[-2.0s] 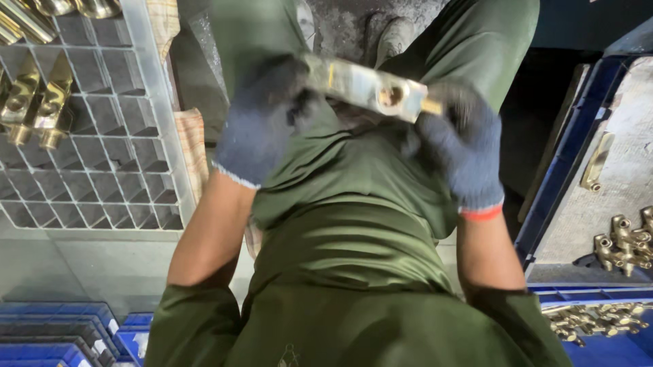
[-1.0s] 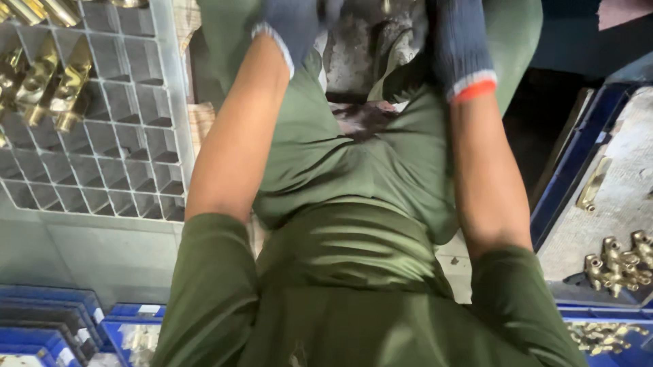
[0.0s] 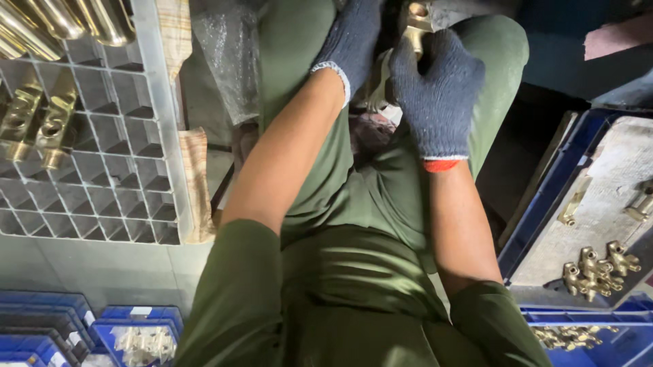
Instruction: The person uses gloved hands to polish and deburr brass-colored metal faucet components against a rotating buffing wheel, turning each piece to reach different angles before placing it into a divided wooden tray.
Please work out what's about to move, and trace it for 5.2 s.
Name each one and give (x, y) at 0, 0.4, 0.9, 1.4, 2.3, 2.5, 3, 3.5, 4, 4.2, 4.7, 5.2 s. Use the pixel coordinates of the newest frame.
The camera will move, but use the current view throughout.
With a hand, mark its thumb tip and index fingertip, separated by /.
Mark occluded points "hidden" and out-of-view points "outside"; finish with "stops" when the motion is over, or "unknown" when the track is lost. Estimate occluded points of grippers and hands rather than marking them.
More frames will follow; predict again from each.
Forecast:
flat brass faucet body with round hole: (417, 16) (402, 31) (394, 25) (400, 8) (407, 13) (400, 49) (404, 132) (411, 85) (402, 38) (388, 22) (371, 22) (365, 30)
left hand: outside/(403, 3) (367, 0)/(392, 6) outside outside outside outside/(376, 10) (318, 86)/(373, 105) (365, 50)/(373, 40) outside outside outside outside/(332, 7)
right hand: (405, 39)/(422, 55) (385, 77)/(408, 86) (380, 60)/(402, 64) (384, 28)/(405, 36) (390, 36)/(411, 53) (401, 98)/(419, 103) (424, 184)/(439, 163) (391, 140)/(408, 146) (388, 55)/(403, 59) (375, 49)/(395, 60) (356, 39)/(379, 45) (380, 75)/(390, 74)

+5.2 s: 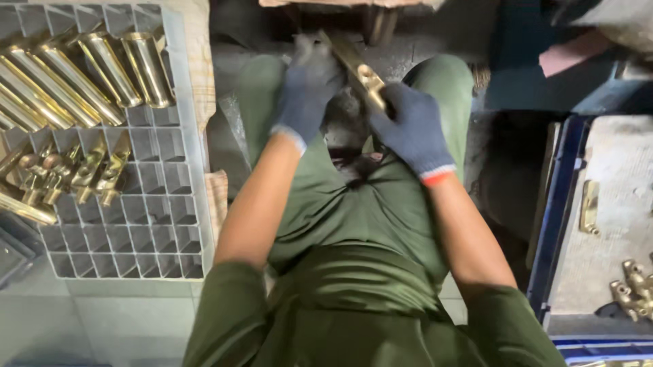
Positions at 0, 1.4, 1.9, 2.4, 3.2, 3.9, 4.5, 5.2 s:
flat brass faucet body with round hole: (357, 69) (414, 53) (415, 46) (420, 146) (412, 76) (413, 72) (400, 166) hidden
left hand: (307, 48)/(329, 52) (343, 51)/(352, 59) (351, 48)/(350, 53) (358, 117)/(360, 93) (376, 44)/(397, 54) (367, 39)/(386, 47) (332, 176)/(334, 170) unknown
right hand: (372, 106)/(382, 103) (445, 42)/(443, 56) (442, 46)/(440, 54) (436, 194)/(446, 180) (397, 101)/(418, 106) (410, 95)/(428, 93) (453, 177)/(459, 159) unknown

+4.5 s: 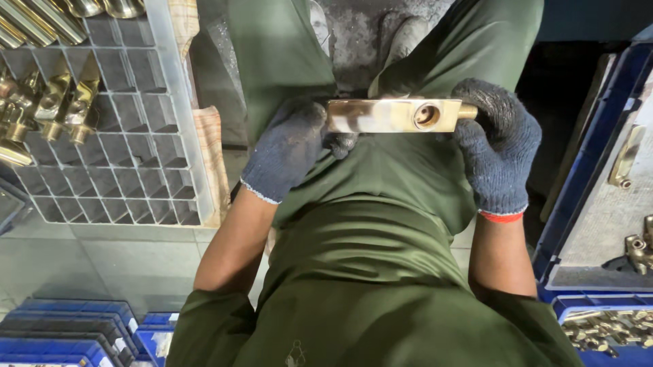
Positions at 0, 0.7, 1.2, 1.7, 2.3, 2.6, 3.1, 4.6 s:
flat brass faucet body with round hole: (396, 115) hidden hidden hidden (404, 120) (405, 127) (378, 108) (402, 48)

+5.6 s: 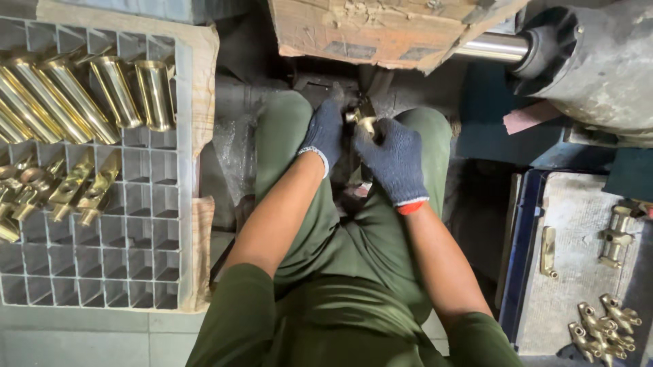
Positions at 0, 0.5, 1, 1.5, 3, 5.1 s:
flat brass faucet body with round hole: (363, 116) (379, 131) (415, 171) (206, 112) (185, 158) (185, 158)
left hand: (338, 85)/(363, 100) (338, 117)/(355, 118) (323, 152)/(354, 160) (384, 117)/(390, 137) (385, 110)/(392, 122) (399, 140)/(413, 146)
right hand: (360, 130)/(373, 131) (395, 170)/(400, 163) (452, 204)/(447, 200) (228, 108)/(240, 119) (416, 148)/(410, 151) (423, 155)/(416, 153)

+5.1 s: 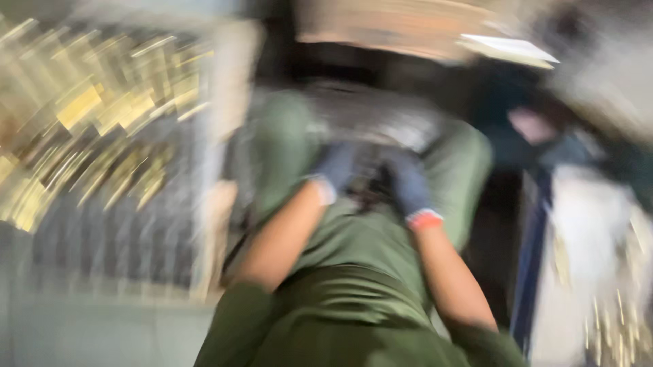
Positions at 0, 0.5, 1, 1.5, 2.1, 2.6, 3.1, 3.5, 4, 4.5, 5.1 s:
slim flat brass spout: (560, 260) (560, 260) (560, 260) (560, 260) (560, 260) (560, 260) (560, 260) (560, 260) (560, 260) (644, 295) outside
left hand: (365, 146)/(378, 153) (327, 111)/(345, 119) (356, 122)/(360, 130) (364, 116)/(364, 130) (368, 120)/(367, 130) (365, 119)/(366, 129) (355, 117)/(357, 127) (360, 122)/(361, 132) (377, 139)/(380, 150) (392, 150)/(392, 157) (390, 145)/(389, 147)
right hand: (384, 163)/(377, 160) (365, 140)/(369, 124) (555, 282)/(559, 282) (521, 307)/(512, 308) (520, 311)/(508, 311) (518, 307)/(509, 307) (515, 304)/(504, 304) (517, 305)/(506, 305) (515, 303)/(504, 302) (525, 277)/(539, 283) (548, 281)/(541, 271)

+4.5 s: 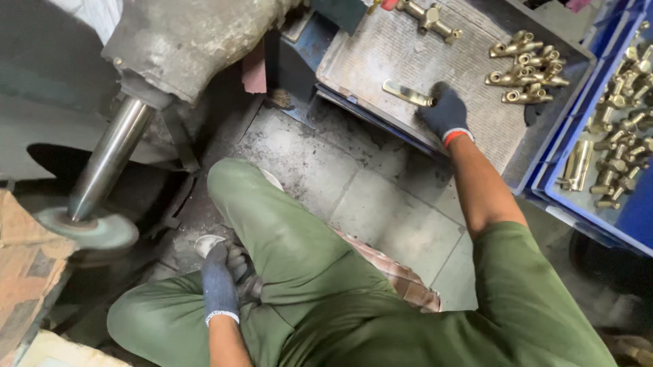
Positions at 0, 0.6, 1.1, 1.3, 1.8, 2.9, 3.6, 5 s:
slim flat brass spout: (408, 94) (357, 125) outside outside outside outside outside outside
left hand: (221, 247)/(231, 244) (212, 252)/(218, 248) (197, 327)/(192, 299) (169, 366)/(162, 338) outside/(115, 363) outside outside outside
right hand: (421, 109)/(434, 93) (397, 140)/(388, 137) (262, 308)/(260, 303) (259, 355)/(241, 322) outside/(218, 343) outside/(201, 361) outside outside/(203, 366)

